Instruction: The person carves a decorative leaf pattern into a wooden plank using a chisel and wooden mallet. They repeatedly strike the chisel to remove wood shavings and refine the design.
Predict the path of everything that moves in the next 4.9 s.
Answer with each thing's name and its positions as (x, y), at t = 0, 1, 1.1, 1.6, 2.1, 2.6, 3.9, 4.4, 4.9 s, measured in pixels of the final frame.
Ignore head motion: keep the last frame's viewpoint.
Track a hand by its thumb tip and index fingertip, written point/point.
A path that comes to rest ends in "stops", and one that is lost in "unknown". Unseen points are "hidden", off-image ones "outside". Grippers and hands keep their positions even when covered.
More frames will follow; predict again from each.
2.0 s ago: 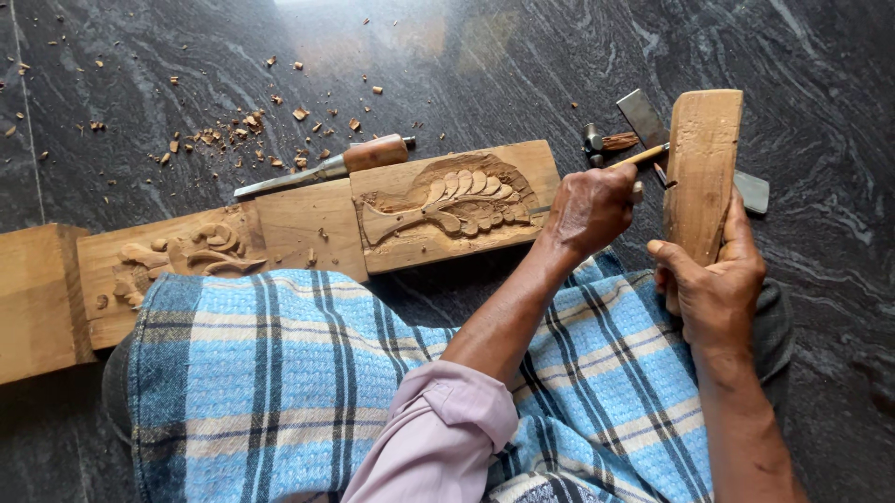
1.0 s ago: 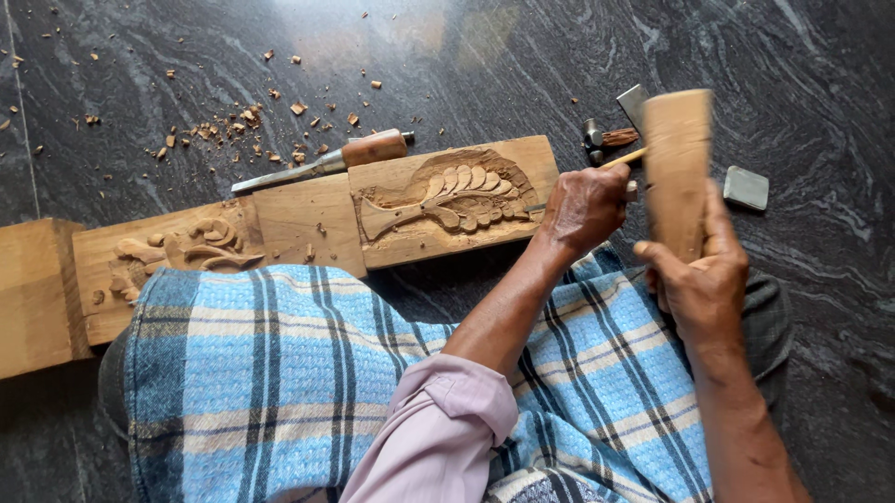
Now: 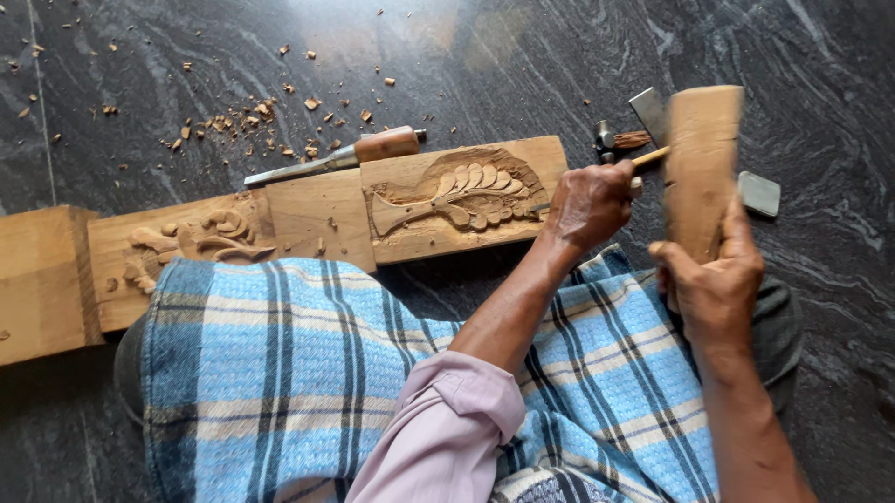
wooden mallet: (699, 184) (707, 185) (706, 183) (694, 182) (714, 174) (696, 183) (715, 182) (706, 189) (696, 196)
left hand: (627, 181)/(621, 184) (637, 186)/(623, 200) (637, 188)/(621, 198) (628, 182)/(621, 192) (631, 176)/(620, 195) (633, 184)/(623, 192) (648, 184)/(632, 196) (627, 188)/(620, 199) (628, 192)/(617, 198)
right hand: (654, 245)/(723, 177) (657, 238)/(718, 174) (656, 233)/(718, 171) (650, 240)/(719, 175) (663, 236)/(735, 174) (652, 239)/(724, 173) (662, 239)/(739, 176) (656, 250)/(740, 194) (647, 254)/(732, 196)

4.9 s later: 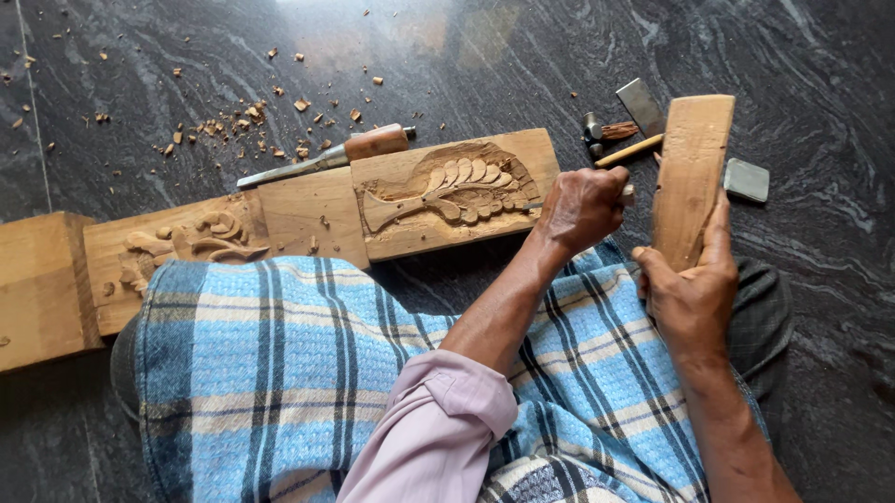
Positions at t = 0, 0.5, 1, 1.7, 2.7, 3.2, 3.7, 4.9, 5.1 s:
wooden mallet: (689, 190) (684, 190) (709, 189) (677, 188) (673, 185) (699, 188) (697, 186) (656, 202) (658, 198)
right hand: (641, 250)/(725, 189) (637, 246)/(710, 182) (653, 242)/(732, 181) (633, 247)/(709, 181) (630, 247)/(706, 177) (647, 243)/(722, 180) (644, 243)/(722, 180) (617, 264)/(687, 197) (617, 262)/(690, 194)

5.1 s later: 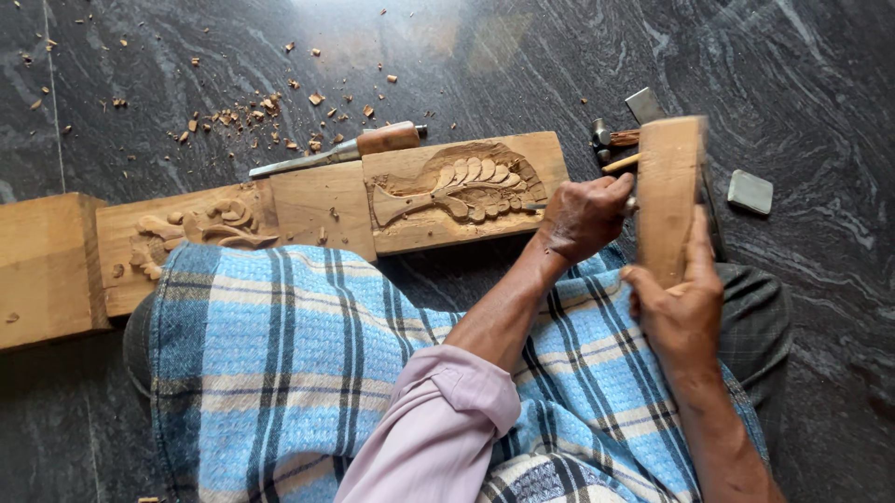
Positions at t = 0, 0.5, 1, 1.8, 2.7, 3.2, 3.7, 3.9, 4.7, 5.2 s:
wooden mallet: (667, 205) (661, 220) (686, 227) (676, 229) (670, 244) (623, 192) (588, 181) (585, 182) (615, 168) (701, 145)
small dark-handled carving chisel: (582, 204) (571, 219) (583, 225) (572, 218) (552, 132) (451, 107) (436, 139) (426, 151) (499, 167) (516, 169)
left hand: (624, 198)/(623, 192) (613, 221)/(613, 211) (626, 232)/(621, 223) (621, 213)/(619, 202) (570, 101)/(573, 136) (475, 82)/(473, 70) (456, 139)/(455, 143) (448, 172)/(447, 169) (530, 178)/(529, 177) (542, 180)/(537, 185)
right hand: (626, 267)/(699, 202) (617, 287)/(698, 228) (627, 286)/(702, 228) (625, 290)/(694, 234) (633, 286)/(651, 257) (606, 229)/(606, 205) (574, 226)/(590, 200) (572, 230)/(596, 197) (594, 217)/(630, 179) (655, 215)/(705, 160)

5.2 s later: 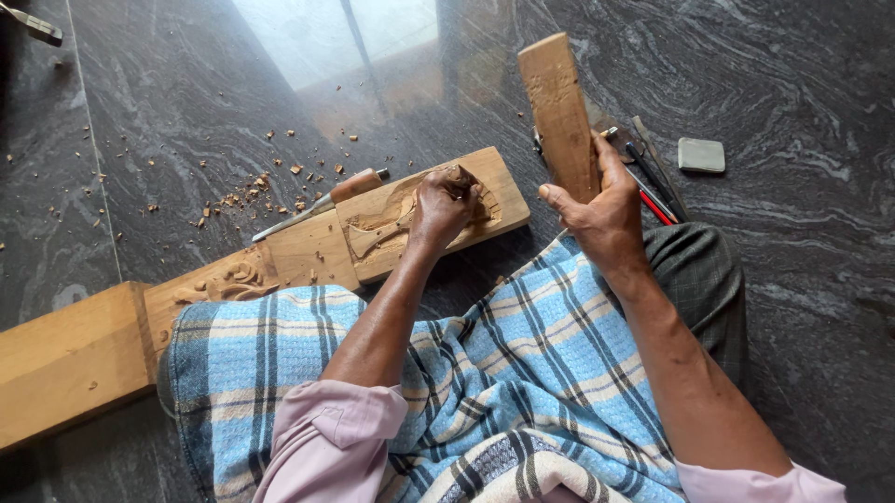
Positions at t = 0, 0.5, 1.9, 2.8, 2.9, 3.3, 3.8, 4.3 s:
wooden mallet: (564, 126) (562, 101) (581, 121) (542, 126) (543, 122) (526, 127) (531, 153) (558, 143)
small dark-handled carving chisel: (456, 183) (471, 184) (450, 182) (483, 176) (483, 173) (489, 180) (482, 188) (458, 169)
left hand: (480, 186)/(477, 191) (479, 189)/(476, 191) (470, 186)/(473, 184) (484, 188)/(484, 183) (484, 193)/(481, 183) (485, 196)/(482, 183) (486, 184)/(490, 177) (480, 168)/(475, 177)
right hand: (544, 189)/(578, 136) (542, 181)/(608, 96) (567, 190)/(628, 114) (541, 198)/(591, 122) (543, 196)/(594, 121) (548, 196)/(585, 137) (549, 216)/(571, 146) (550, 212)/(601, 134)

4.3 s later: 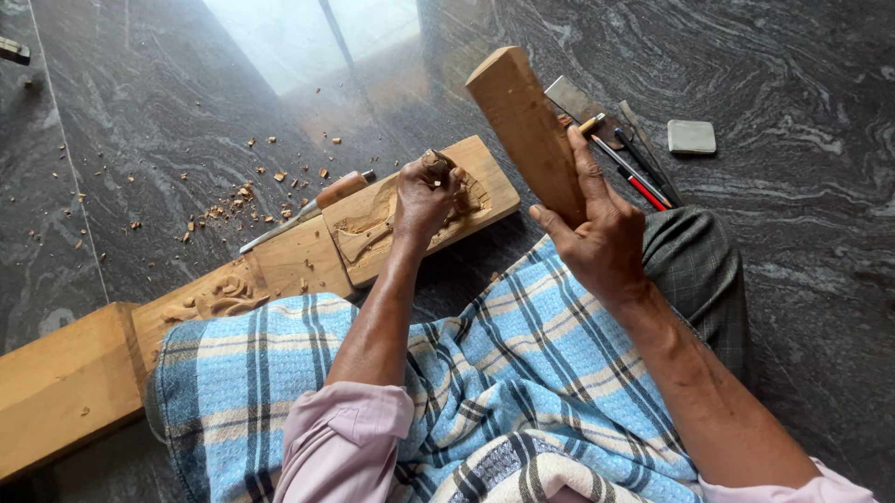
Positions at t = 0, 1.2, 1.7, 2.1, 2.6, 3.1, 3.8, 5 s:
wooden mallet: (534, 140) (522, 143) (478, 157) (527, 140) (496, 154) (509, 179) (515, 184) (515, 184)
small dark-handled carving chisel: (438, 169) (436, 168) (449, 176) (390, 158) (316, 152) (412, 149) (540, 151) (585, 124)
left hand: (460, 167)/(455, 177) (454, 167)/(452, 178) (469, 170)/(468, 164) (406, 152)/(405, 153) (330, 140)/(333, 139) (431, 169)/(430, 159) (386, 293)/(364, 183) (376, 261)/(371, 240)
right hand: (532, 211)/(578, 128) (531, 209)/(564, 129) (521, 195)/(512, 143) (536, 208)/(573, 128) (506, 198)/(522, 181) (501, 217)/(540, 153) (522, 166)/(512, 166) (562, 139)/(552, 142)

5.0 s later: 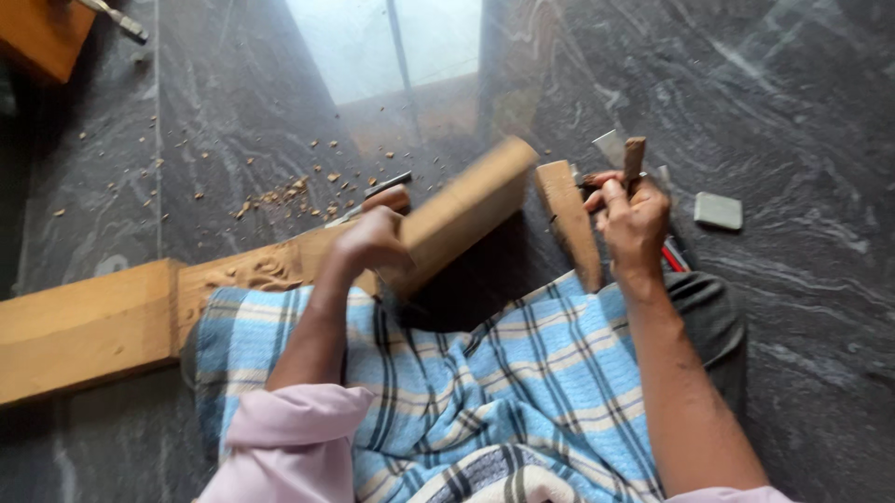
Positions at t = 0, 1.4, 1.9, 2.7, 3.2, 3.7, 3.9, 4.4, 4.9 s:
small dark-handled carving chisel: (632, 170) (617, 163) (605, 171) (583, 189) (568, 258) (570, 257) (578, 267) (563, 265) (565, 266)
wooden block with leaf carving: (456, 217) (463, 224) (467, 229) (460, 232) (471, 231) (483, 235) stops
left hand: (416, 261)/(413, 242) (447, 271)/(434, 214) (463, 283)/(437, 188) (454, 284)/(436, 189) (500, 285)/(468, 181) (523, 275)/(484, 187) stops
right hand: (609, 180)/(599, 181) (604, 170)/(597, 175) (585, 179)/(587, 170) (583, 197)/(585, 179) (569, 265)/(558, 247) (570, 258)/(566, 251) (575, 265)/(569, 251) (557, 267)/(550, 250) (563, 272)/(553, 260)

